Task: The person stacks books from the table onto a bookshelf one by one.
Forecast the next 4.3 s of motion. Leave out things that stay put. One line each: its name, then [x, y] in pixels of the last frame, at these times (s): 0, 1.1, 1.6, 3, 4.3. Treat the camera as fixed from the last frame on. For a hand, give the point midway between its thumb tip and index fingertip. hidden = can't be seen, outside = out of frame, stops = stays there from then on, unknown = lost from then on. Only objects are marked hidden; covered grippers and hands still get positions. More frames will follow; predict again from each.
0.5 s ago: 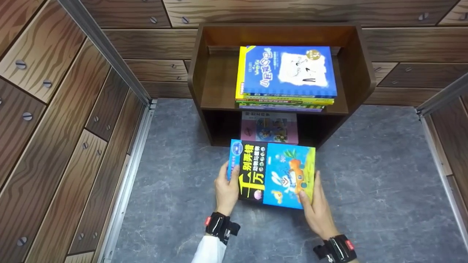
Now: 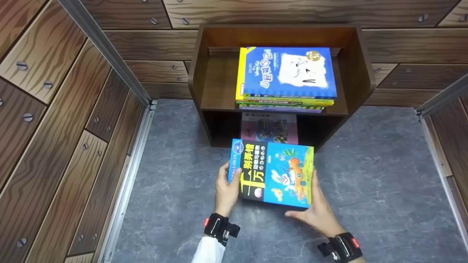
blue children's book with rabbit cover: [271, 173] [275, 148] [274, 140] [272, 129] [272, 126]
left hand: [243, 167] [256, 158] [257, 149] [256, 140] [254, 138]
right hand: [305, 192] [306, 163] [304, 153] [304, 143] [303, 142]

